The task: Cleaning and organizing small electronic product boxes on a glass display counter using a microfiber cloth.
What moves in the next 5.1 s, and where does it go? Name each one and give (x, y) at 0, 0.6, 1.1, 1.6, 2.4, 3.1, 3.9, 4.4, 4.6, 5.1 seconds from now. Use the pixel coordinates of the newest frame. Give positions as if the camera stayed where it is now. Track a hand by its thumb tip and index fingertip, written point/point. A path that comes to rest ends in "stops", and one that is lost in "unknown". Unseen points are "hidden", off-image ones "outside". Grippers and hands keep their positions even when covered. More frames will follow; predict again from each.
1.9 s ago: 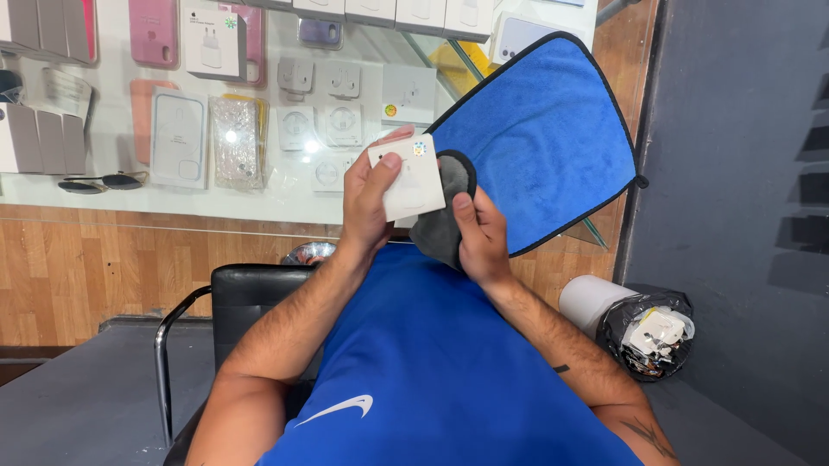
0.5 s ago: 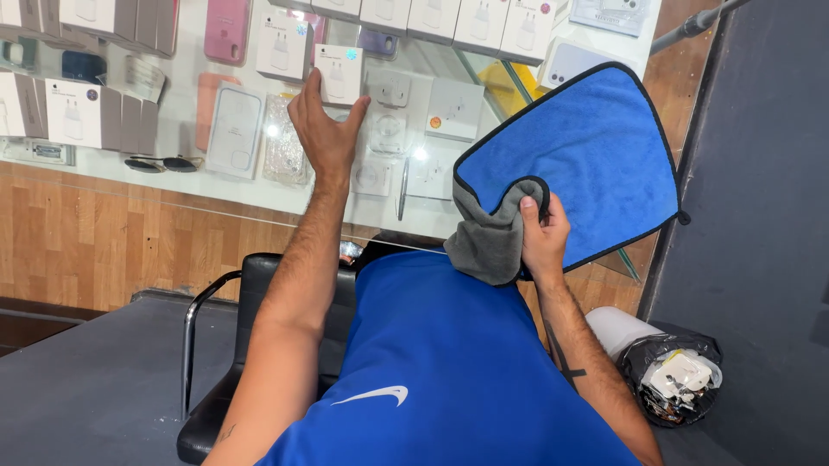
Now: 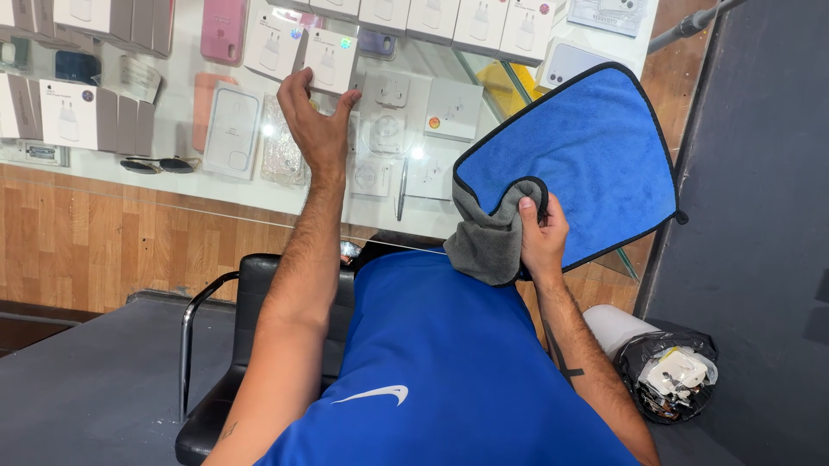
blue and grey microfiber cloth: (569, 175) (567, 175) (568, 174) (566, 175) (564, 178) (581, 184) (586, 181) (585, 191) stops
white charger box: (70, 114) (70, 114) (70, 114) (70, 114) (66, 118) (496, 195) (489, 194) (453, 208) (443, 198) (471, 203)
left hand: (359, 88)/(311, 70) (350, 88)/(317, 74) (306, 81)/(279, 68) (314, 87)/(287, 70) (104, 131)/(3, 116) (497, 242)/(464, 161) (496, 233)/(461, 174) (457, 208)/(450, 168) (450, 200)/(441, 168) (483, 211)/(478, 152)
right hand: (527, 199)/(524, 193) (526, 200)/(523, 195) (524, 199)/(522, 194) (525, 200)/(525, 193) (531, 197)/(526, 188) (543, 200)/(498, 176) (524, 203)/(507, 189) (499, 197)/(483, 205) (544, 189)/(525, 189) (509, 216)/(510, 182)

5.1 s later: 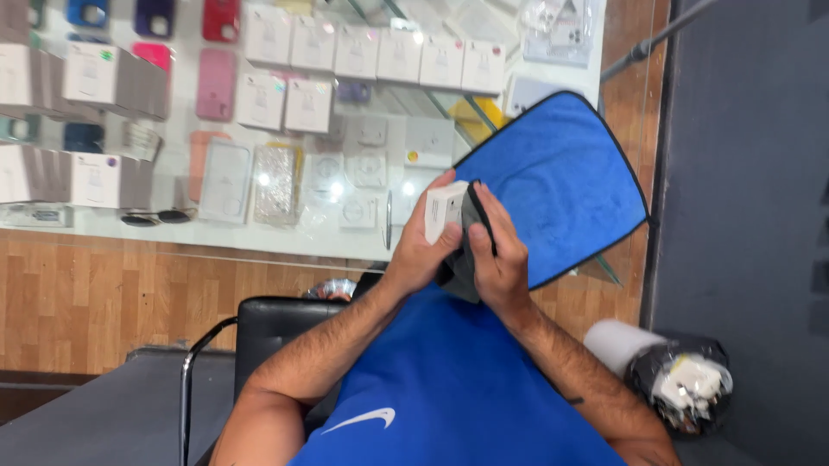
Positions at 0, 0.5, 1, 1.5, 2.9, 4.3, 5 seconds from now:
white charger box: (444, 214) (454, 218) (450, 169) (437, 197) (363, 136) (353, 106) (353, 106)
white charger box: (97, 181) (97, 181) (97, 181) (97, 181) (97, 181) (97, 181) (147, 169)
left hand: (453, 219)/(446, 168) (443, 201)/(466, 167) (413, 170)/(439, 138) (433, 191)/(436, 158) (385, 156)/(342, 133) (193, 148)/(170, 146) (187, 186)/(119, 177)
right hand: (478, 221)/(477, 191) (467, 218)/(467, 190) (423, 265)/(436, 207) (461, 219)/(463, 181) (491, 216)/(485, 218) (494, 214)/(489, 217) (521, 203)/(512, 197)

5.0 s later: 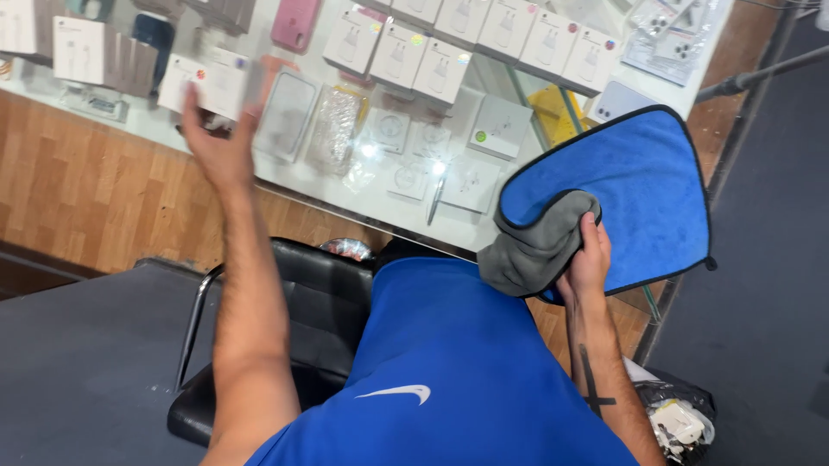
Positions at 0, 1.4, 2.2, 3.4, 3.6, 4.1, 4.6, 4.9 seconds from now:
blue and grey microfiber cloth: (604, 207) (634, 212) (641, 213) (634, 208) (629, 207) (631, 207) (620, 208) (620, 207)
white charger box: (227, 85) (546, 227) (532, 196) (510, 224) (502, 204) (526, 190) (495, 128) (493, 116)
left hand: (258, 113)/(196, 87) (527, 249)/(506, 209) (496, 184)/(541, 180) (509, 187)/(501, 212) (491, 170)/(494, 194) (543, 221)/(502, 145) (512, 154)/(480, 110) (503, 148)/(489, 130)
right hand: (588, 216)/(577, 208) (582, 225)/(559, 216) (494, 252)/(509, 214) (565, 233)/(535, 233) (544, 234)/(519, 234) (543, 212)/(527, 213) (583, 224)/(569, 226) (583, 222)/(569, 224)

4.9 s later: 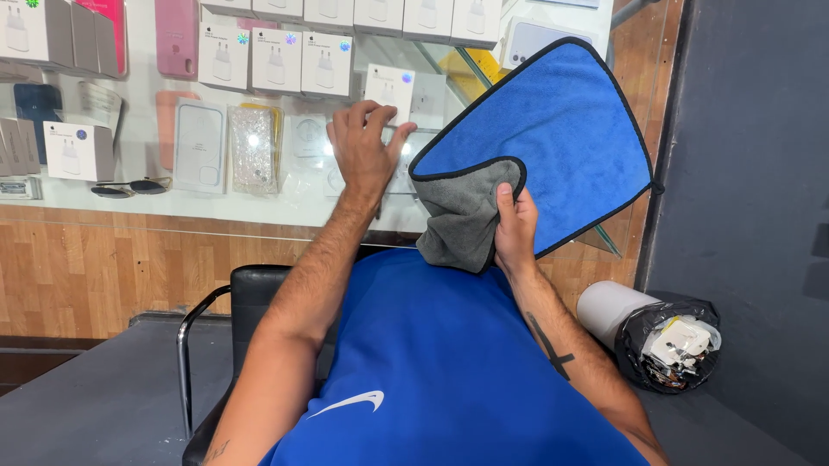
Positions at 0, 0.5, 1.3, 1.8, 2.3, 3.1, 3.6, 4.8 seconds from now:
blue and grey microfiber cloth: (539, 155) (538, 157) (524, 161) (527, 163) (558, 159) (560, 162) (551, 161) (550, 159)
white charger box: (389, 95) (376, 72) stops
white charger box: hidden hidden hidden (49, 32) (464, 185) (472, 188) (427, 184) (439, 200)
left hand: (412, 124)/(391, 110) (406, 100)/(382, 93) (73, 41)/outside (89, 52)/(17, 22) (463, 229)/(440, 156) (439, 221)/(433, 157) (427, 193)/(422, 143) (436, 172)/(448, 155)
right hand: (506, 180)/(496, 185) (503, 183)/(493, 176) (497, 184)/(491, 175) (512, 187)/(502, 178) (514, 174)/(469, 160) (513, 177)/(488, 169) (530, 188)/(517, 177) (482, 201)/(467, 172)

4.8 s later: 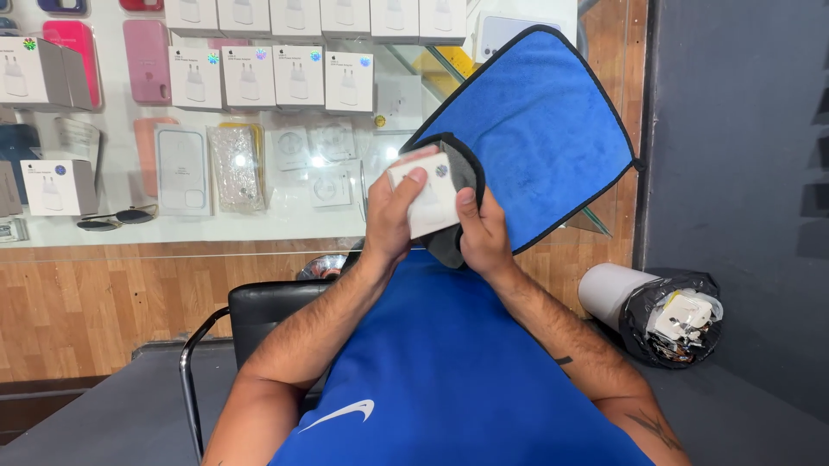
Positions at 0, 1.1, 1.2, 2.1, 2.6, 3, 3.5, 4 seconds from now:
blue and grey microfiber cloth: (528, 142) (534, 144) (539, 144) (528, 145) (523, 153) (520, 153) (512, 160) (506, 163)
white charger box: (425, 194) (443, 156) (447, 157) (401, 100) (398, 85) stops
white charger box: (54, 188) (54, 188) (54, 188) (54, 188) (54, 188) (54, 188) (62, 195) (184, 172)
left hand: (419, 167)/(429, 150) (452, 193)/(446, 150) (450, 188)/(447, 143) (404, 121)/(408, 114) (401, 108)/(403, 103) (372, 128)/(362, 111) (74, 205)/(3, 214) (216, 190)/(175, 194)
right hand: (467, 191)/(450, 165) (477, 176)/(470, 174) (474, 174)/(466, 172) (488, 175)/(478, 176) (481, 182)/(472, 181) (486, 182)/(483, 178) (489, 183)/(476, 177) (496, 178)/(465, 171)

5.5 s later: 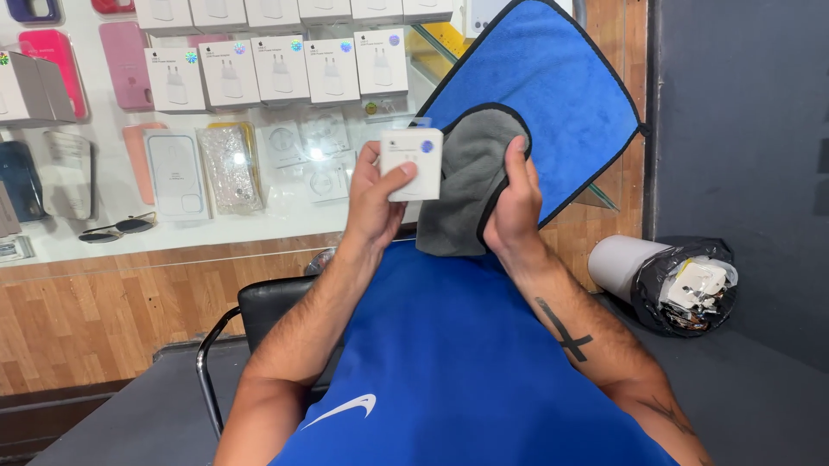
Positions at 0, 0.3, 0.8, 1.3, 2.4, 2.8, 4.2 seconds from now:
blue and grey microfiber cloth: (528, 123) (526, 124) (522, 120) (523, 120) (554, 117) (551, 122) (538, 153)
white charger box: (411, 164) (412, 163) (417, 168) (421, 172) (448, 96) (441, 71) (415, 69)
left hand: (414, 166)/(399, 148) (376, 149)/(406, 113) (401, 172)/(444, 156) (413, 160)/(414, 134) (462, 129)/(438, 81) (449, 105)/(454, 82) (39, 106)/outside
right hand: (517, 139)/(488, 133) (419, 198)/(425, 145) (409, 201)/(401, 159) (489, 170)/(467, 154) (550, 157)/(544, 154) (549, 159)/(543, 154) (632, 173)/(588, 144)

